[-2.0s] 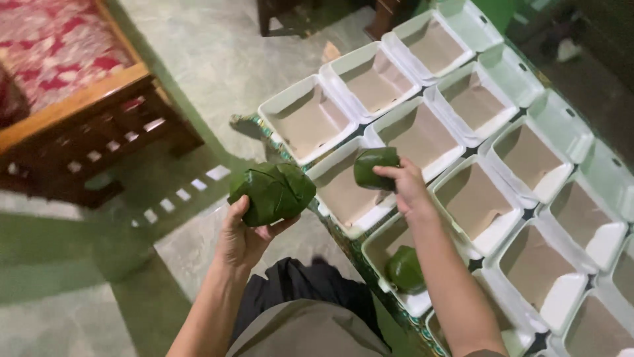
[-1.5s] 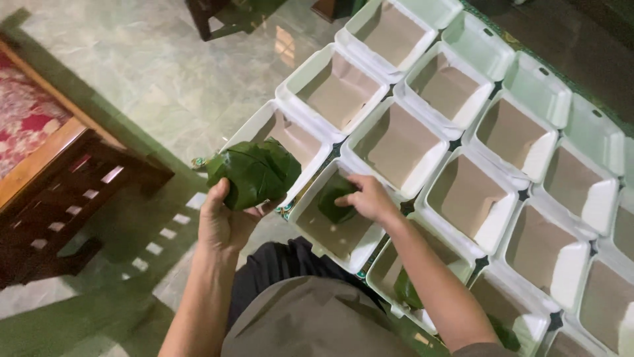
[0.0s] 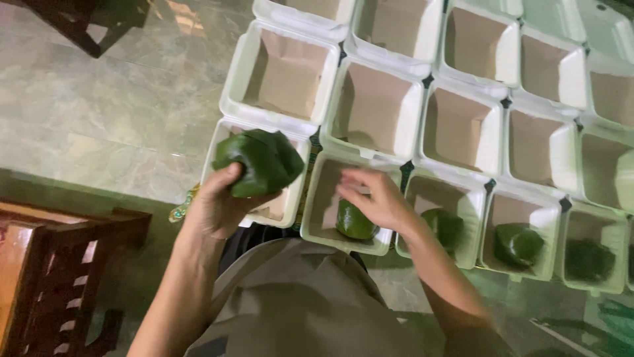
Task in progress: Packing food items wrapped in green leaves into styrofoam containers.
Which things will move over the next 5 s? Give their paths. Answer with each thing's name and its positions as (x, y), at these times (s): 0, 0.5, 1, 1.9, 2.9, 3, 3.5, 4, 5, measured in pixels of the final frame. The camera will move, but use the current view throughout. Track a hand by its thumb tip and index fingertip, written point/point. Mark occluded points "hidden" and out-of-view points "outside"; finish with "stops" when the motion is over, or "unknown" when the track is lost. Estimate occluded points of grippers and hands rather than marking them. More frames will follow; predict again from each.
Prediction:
green leaf-wrapped parcel: (280, 159) (267, 176) (259, 190) (252, 195) (261, 186) (261, 186) (250, 194) (259, 190) (258, 196)
green leaf-wrapped parcel: (248, 164) (207, 185) (211, 181) (213, 173) (216, 171) (216, 171) (216, 168) (210, 167) (211, 166)
left hand: (231, 167)/(248, 146) (185, 183)/(215, 165) (188, 176)/(215, 167) (192, 164)/(215, 158) (198, 159)/(218, 155) (196, 159)/(217, 154) (196, 157)/(216, 153) (189, 158)/(210, 155) (187, 157)/(211, 154)
right hand: (340, 197)/(340, 174) (268, 182)/(266, 159) (254, 185)/(249, 175) (263, 189)/(264, 171) (356, 244)/(353, 192) (357, 242)/(353, 193) (259, 214)/(246, 168) (260, 166)/(262, 151) (260, 210)/(266, 186)

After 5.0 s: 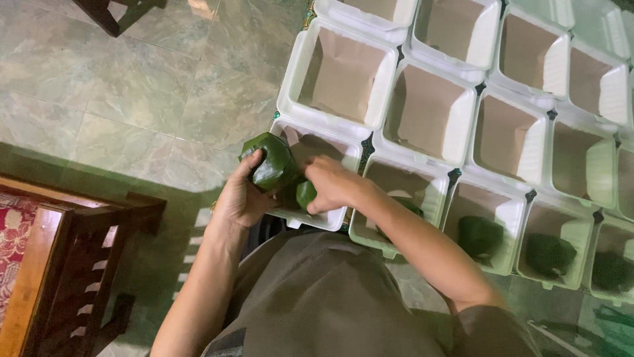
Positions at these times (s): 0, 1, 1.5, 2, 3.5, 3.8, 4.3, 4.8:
green leaf-wrapped parcel: (269, 163) (326, 139) (366, 80) (350, 93) (356, 96) (356, 96) (356, 96) hidden
left hand: (255, 154)/(270, 151) (308, 145)/(311, 134) (330, 118)/(315, 83) (322, 121)/(329, 107) (287, 128)/(287, 114) (289, 131)/(287, 117) (493, 246)/(492, 200) outside
right hand: (315, 209)/(318, 185) (335, 148)/(331, 122) (368, 83)/(375, 59) (353, 86)/(354, 81) (420, 166)/(435, 149) (409, 160)/(420, 146) (529, 272)/(553, 261) outside

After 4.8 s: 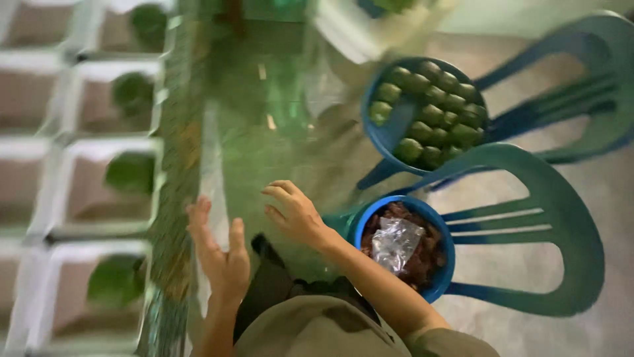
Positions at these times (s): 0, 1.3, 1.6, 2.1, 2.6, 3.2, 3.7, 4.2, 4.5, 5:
green leaf-wrapped parcel: (408, 151) (387, 101) (393, 100) (395, 99) (430, 70) (428, 69) (433, 72) (441, 28) outside outside
green leaf-wrapped parcel: hidden (389, 98) (398, 92) (403, 79) (405, 73) (405, 73) (399, 80) (377, 11) outside outside
green leaf-wrapped parcel: (380, 113) (380, 113) (380, 113) (380, 113) (379, 107) (379, 109) (379, 116) (380, 64) (308, 26) (179, 19)
green leaf-wrapped parcel: (388, 93) (388, 93) (388, 93) (388, 93) (396, 94) (406, 95) (411, 97) (414, 49) (349, 4) outside
left hand: (237, 221)/(206, 198) (395, 98)/(376, 88) (406, 98)/(390, 89) (412, 76)/(389, 72) (417, 68)/(404, 76) (411, 78)/(394, 60) (404, 77)/(390, 70) (372, 4)/outside outside outside
right hand: (267, 208)/(265, 189) (379, 111)/(392, 114) (378, 111)/(393, 115) (384, 106)/(387, 115) (428, 76)/(430, 80) (433, 72)/(426, 75) (439, 73)/(431, 74) (453, 14)/(440, 20) outside outside

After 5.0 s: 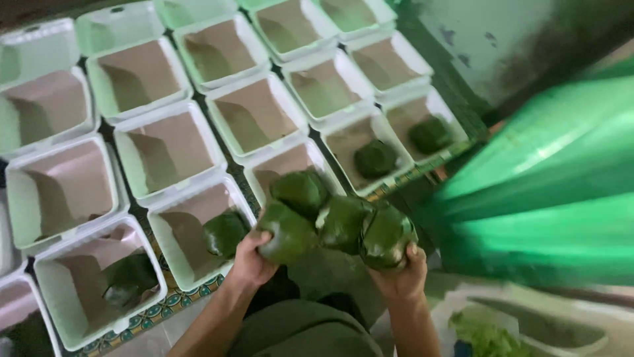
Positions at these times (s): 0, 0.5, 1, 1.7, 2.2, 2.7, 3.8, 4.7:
green leaf-wrapped parcel: (386, 236) (366, 146) (374, 149) (418, 106) (453, 35) (412, 58) (400, 65) (400, 65)
green leaf-wrapped parcel: (284, 233) (315, 167) (324, 175) (336, 172) (339, 168) (347, 155) (344, 160) (321, 141)
green leaf-wrapped parcel: (299, 191) (289, 149) (293, 150) (299, 152) (298, 149) (300, 142) (299, 144) (276, 151)
green leaf-wrapped parcel: (344, 223) (322, 152) (319, 163) (326, 167) (329, 165) (334, 154) (333, 154) (356, 62)
left hand: (264, 236)/(279, 207) (301, 156)/(297, 144) (301, 166)/(323, 149) (312, 156)/(314, 142) (315, 151)/(318, 138) (322, 138)/(320, 118) (316, 143)/(320, 138) (315, 143)/(303, 135)
right hand: (414, 245)/(389, 223) (387, 140)/(357, 129) (393, 146)/(369, 125) (443, 97)/(398, 89) (480, 19)/(450, 18) (412, 42)/(415, 40) (388, 56)/(384, 39) (362, 62)/(353, 43)

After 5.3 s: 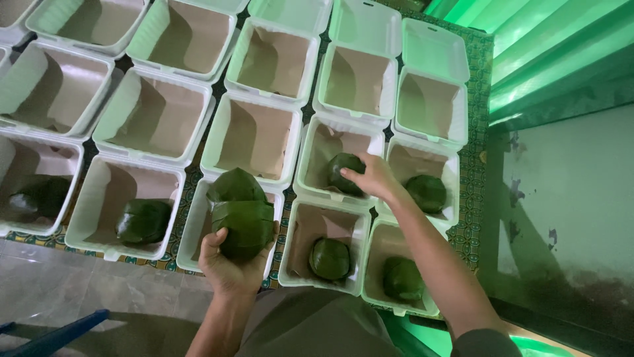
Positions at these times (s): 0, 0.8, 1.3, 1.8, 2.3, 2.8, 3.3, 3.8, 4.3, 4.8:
green leaf-wrapped parcel: (243, 229) (274, 258) (204, 261) (102, 239) (111, 220) (110, 221) (112, 220) (98, 190) outside (141, 127)
green leaf-wrapped parcel: (237, 189) (278, 201) (274, 174) (270, 131) (264, 137) (264, 150) (269, 155) (255, 152) stops
left hand: (224, 231)/(233, 207) (257, 264)/(261, 207) (185, 265)/(204, 226) (93, 244)/(126, 218) (102, 225)/(130, 210) (102, 224)/(128, 210) (107, 222)/(134, 205) (113, 193)/(133, 184) (22, 134)/(34, 99) (167, 124)/(180, 118)
right hand: (341, 172)/(351, 161) (287, 209)/(277, 186) (279, 166)/(277, 152) (270, 124)/(268, 107) (261, 132)/(269, 112) (257, 141)/(274, 128) (269, 149)/(278, 140) (134, 196)/(136, 177) (68, 126)/(76, 102) (184, 154)/(187, 139)

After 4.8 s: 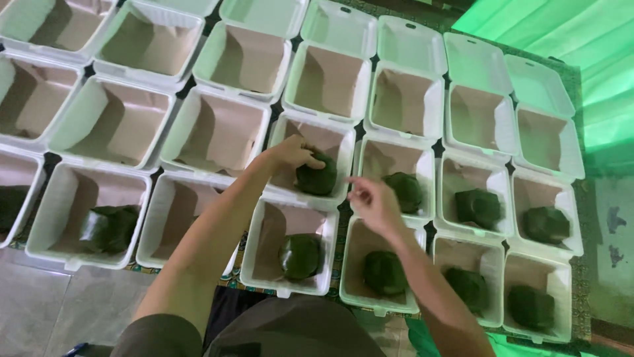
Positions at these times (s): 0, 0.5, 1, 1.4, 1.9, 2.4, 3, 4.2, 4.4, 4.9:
left hand: (320, 166)/(323, 158) (329, 164)/(321, 160) (307, 166)/(308, 158) (161, 298)/(167, 275) outside outside outside outside outside outside
right hand: (349, 197)/(347, 182) (345, 203)/(342, 200) (307, 185)/(305, 180) (161, 314)/(166, 307) outside outside outside outside outside outside

